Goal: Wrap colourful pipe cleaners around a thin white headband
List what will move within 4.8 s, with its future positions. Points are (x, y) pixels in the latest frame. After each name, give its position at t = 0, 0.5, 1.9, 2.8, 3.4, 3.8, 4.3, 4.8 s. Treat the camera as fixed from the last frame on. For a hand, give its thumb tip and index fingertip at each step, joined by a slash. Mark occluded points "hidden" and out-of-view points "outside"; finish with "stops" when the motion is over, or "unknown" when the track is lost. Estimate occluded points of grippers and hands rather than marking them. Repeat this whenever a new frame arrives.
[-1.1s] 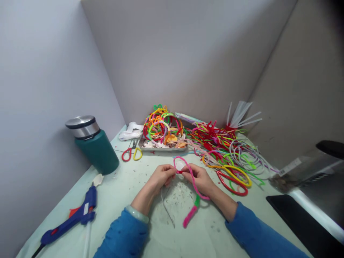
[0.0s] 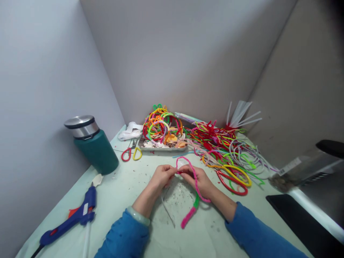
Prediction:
long pink pipe cleaner: (193, 171) (195, 172) (207, 168) (181, 180) (178, 181) (180, 186) (185, 185) (182, 181)
left hand: (180, 168)/(175, 175) (179, 170)/(177, 176) (179, 172)/(182, 174) (180, 175)/(178, 179) (179, 177)/(180, 177) (180, 176)/(180, 175) (178, 174)/(178, 178) (179, 173)/(176, 178)

